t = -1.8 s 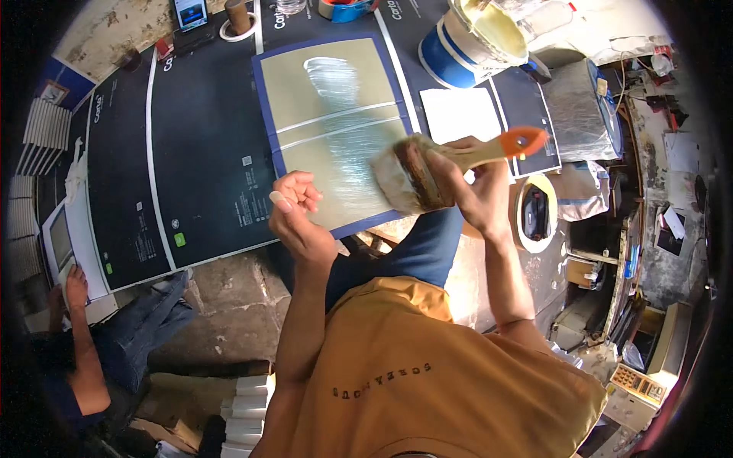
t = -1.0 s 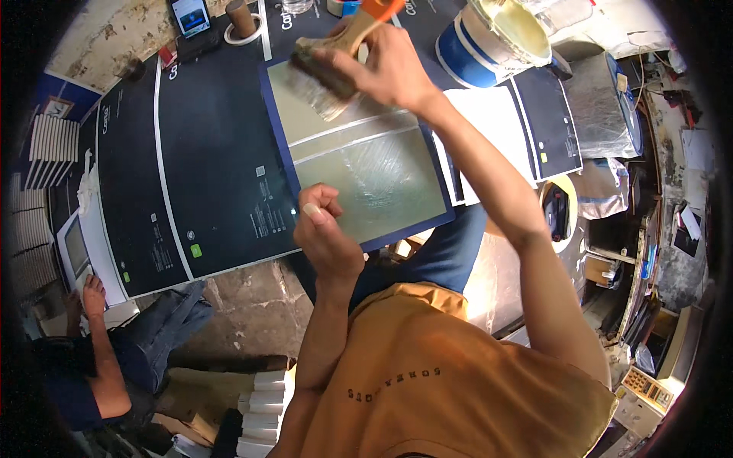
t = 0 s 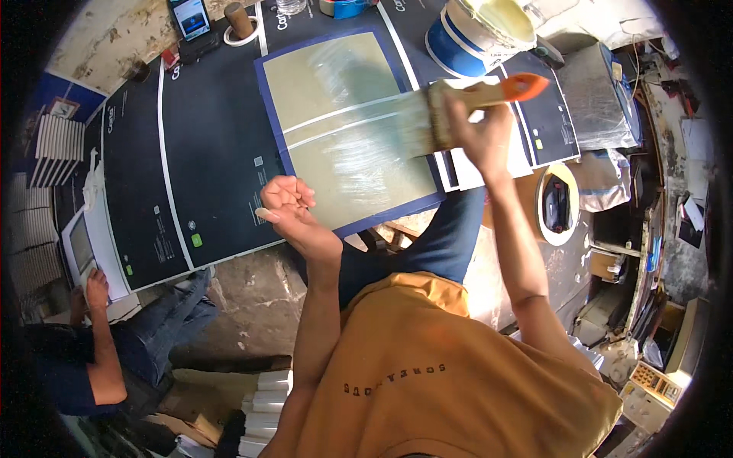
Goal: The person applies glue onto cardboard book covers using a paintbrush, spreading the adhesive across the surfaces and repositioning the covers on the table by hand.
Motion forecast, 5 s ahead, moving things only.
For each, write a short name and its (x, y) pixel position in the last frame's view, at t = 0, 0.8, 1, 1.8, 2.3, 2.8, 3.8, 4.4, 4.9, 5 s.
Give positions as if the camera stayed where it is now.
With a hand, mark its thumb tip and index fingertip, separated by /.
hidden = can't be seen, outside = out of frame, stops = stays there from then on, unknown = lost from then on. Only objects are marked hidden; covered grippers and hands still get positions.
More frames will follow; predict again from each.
wide paintbrush with orange-tipped handle: (464, 105) (461, 172) (522, 158) outside (297, 44) (258, 16) (469, 66) (535, 163) (290, 115) (283, 184)
left hand: (253, 219)/(291, 182) (257, 212)/(295, 179) (260, 209)/(299, 178) (282, 206)/(313, 184) (284, 210)/(317, 186) (290, 203)/(316, 183) (276, 193)/(310, 172) (235, 196)/(286, 165) (347, 1)/(320, 51) (343, 7)/(323, 37)
right hand: (438, 98)/(446, 100) (457, 161)/(467, 161) (501, 146)/(507, 151) outside (291, 46)/(292, 29) (247, 34)/(258, 23) (442, 62)/(447, 65) (525, 152)/(527, 153) (301, 138)/(281, 122) (290, 158)/(268, 146)

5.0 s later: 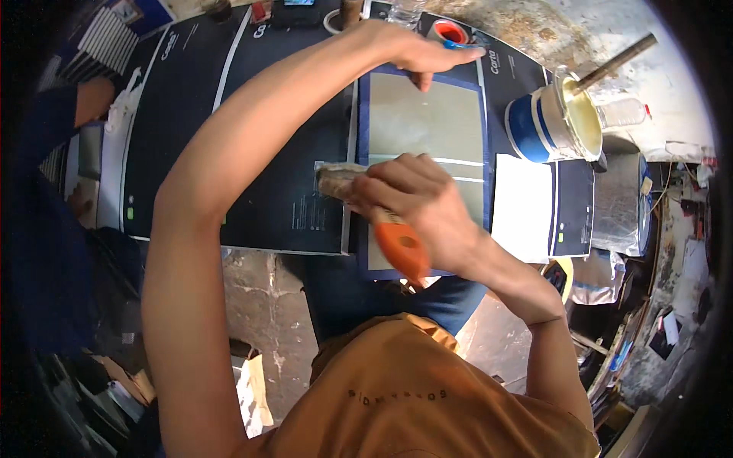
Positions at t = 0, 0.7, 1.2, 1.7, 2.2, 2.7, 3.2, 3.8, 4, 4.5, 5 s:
wide paintbrush with orange-tipped handle: (372, 212) (374, 259) (434, 182) (388, 286) (374, 331) (410, 306) (392, 358) (399, 251) (399, 359) (459, 345) (508, 314)
left hand: (485, 65)/(438, 74) (482, 72)/(437, 69) (481, 74)/(438, 64) (485, 83)/(436, 73) (483, 95)/(436, 64) (488, 82)/(447, 64) (496, 84)/(450, 67) (492, 86)/(440, 70) (496, 84)/(442, 70) (490, 80)/(421, 72) (479, 78)/(441, 50)
right hand: (388, 189)/(373, 168) (389, 231)/(376, 217) (424, 214)/(418, 195) (404, 291)/(391, 274) (384, 311)/(363, 292) (403, 304)/(396, 283) (403, 346)/(395, 331) (404, 268)/(391, 244) (401, 340)/(393, 331) (460, 338)/(452, 320) (508, 313)/(501, 296)

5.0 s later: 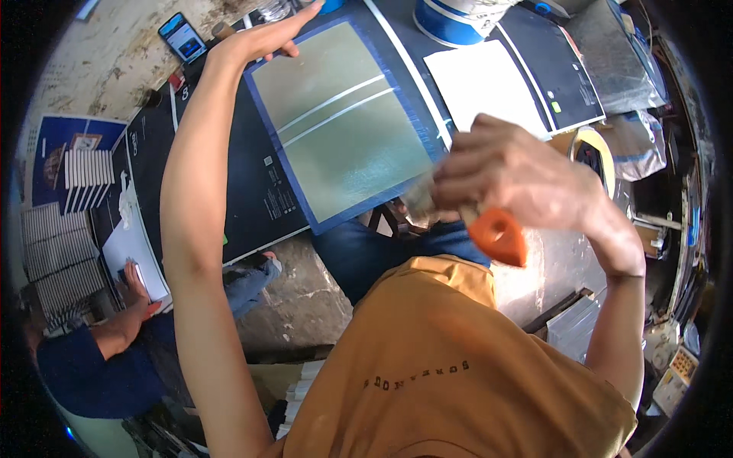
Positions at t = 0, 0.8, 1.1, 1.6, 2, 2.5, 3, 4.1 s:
wide paintbrush with orange-tipped handle: (464, 212) (392, 34) (340, 63) (321, 36) (277, 34) outside outside (273, 74)
left hand: (318, 13)/(299, 14) (313, 183)/(289, 158) (330, 202)/(301, 176) (333, 202)/(305, 176) (333, 207)/(306, 178) (331, 204)/(304, 171) stops
right hand: (464, 210)/(442, 193) (375, 34)/(396, 50) (328, 66)/(350, 67) (323, 33)/(329, 23) (276, 17)/(261, 16) outside outside (271, 91)/(280, 71)

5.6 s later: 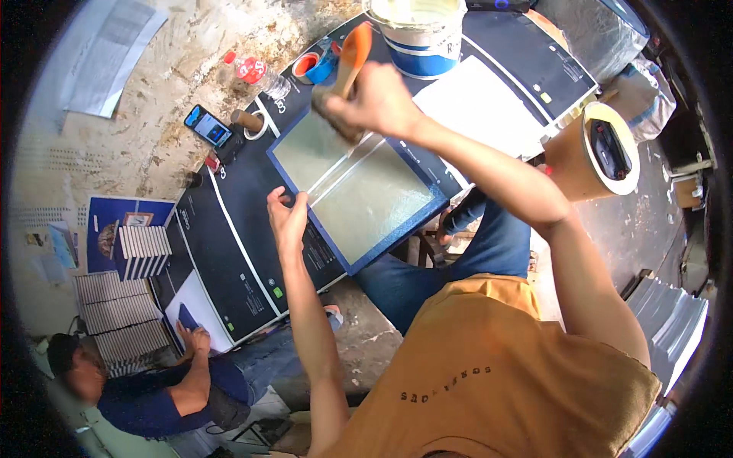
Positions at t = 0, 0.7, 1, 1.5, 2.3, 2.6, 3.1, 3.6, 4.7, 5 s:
wide paintbrush with orange-tipped handle: (341, 89) (467, 115) (456, 154) (621, 162) (657, 147) (653, 146) (656, 151) (626, 130) stops
blue-edged cardboard book cover: (353, 177) (353, 173) (347, 175) (317, 198) (249, 271) stops
left hand: (302, 193)/(281, 189) (301, 190)/(284, 188) (300, 191)/(283, 190) (274, 217)/(264, 214) (171, 242)/(163, 242) (195, 163)/(202, 155) (312, 111)/(293, 116) (310, 112)/(299, 121) stops
right hand: (334, 101)/(356, 97) (451, 121)/(463, 132) (442, 156)/(452, 155) (628, 154)/(630, 152) (665, 146)/(669, 149) (659, 139)/(660, 139) (649, 147)/(664, 145) (628, 121)/(650, 111) (626, 123)/(642, 120) (626, 123)/(639, 123)

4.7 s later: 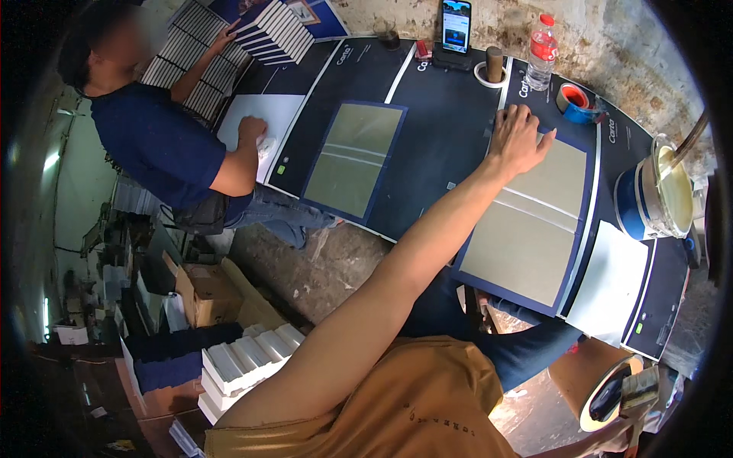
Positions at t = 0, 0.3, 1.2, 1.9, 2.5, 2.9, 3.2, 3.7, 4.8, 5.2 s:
wide paintbrush with orange-tipped handle: (638, 410) (638, 412) (636, 418) (646, 406) hidden (689, 184) (680, 183) (698, 192) (643, 225) (598, 262)
left hand: (551, 136)/(534, 125) (552, 136)/(534, 126) (469, 80)/(491, 82) (545, 251)/(548, 249) (539, 265)/(543, 250) (537, 263)/(539, 249) (536, 269)/(540, 256) (537, 259)/(539, 251) (485, 234)/(501, 231) (476, 231)/(499, 230)

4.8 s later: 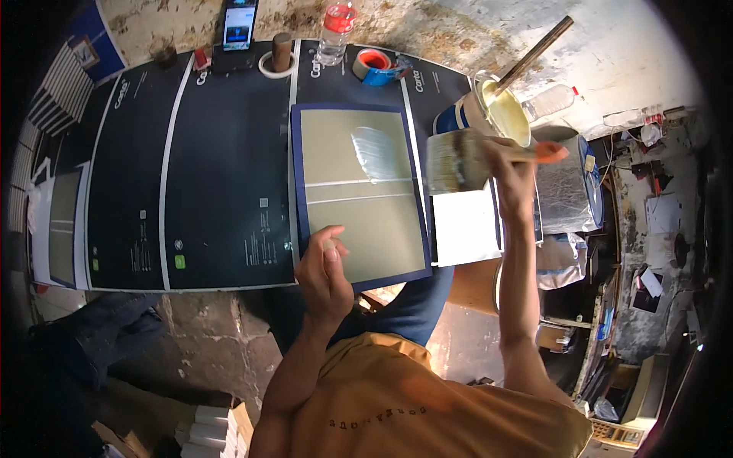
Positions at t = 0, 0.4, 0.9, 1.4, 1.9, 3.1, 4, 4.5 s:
wide paintbrush with orange-tipped handle: (487, 158) (452, 209) (471, 251) (497, 214) (445, 104) (453, 193) (482, 273) (432, 206)
left hand: (326, 245)/(339, 230) (316, 247)/(336, 230) (298, 254)/(329, 228) (304, 254)/(335, 231) (314, 257)/(337, 233) (307, 245)/(328, 223) (281, 262)/(309, 225) (298, 256)/(320, 229)
right hand: (487, 144)/(481, 139) (438, 198)/(441, 196) (463, 239)/(465, 238) (481, 203)/(481, 206) (429, 102)/(426, 97) (449, 182)/(447, 184) (468, 260)/(472, 256) (434, 196)/(436, 186)

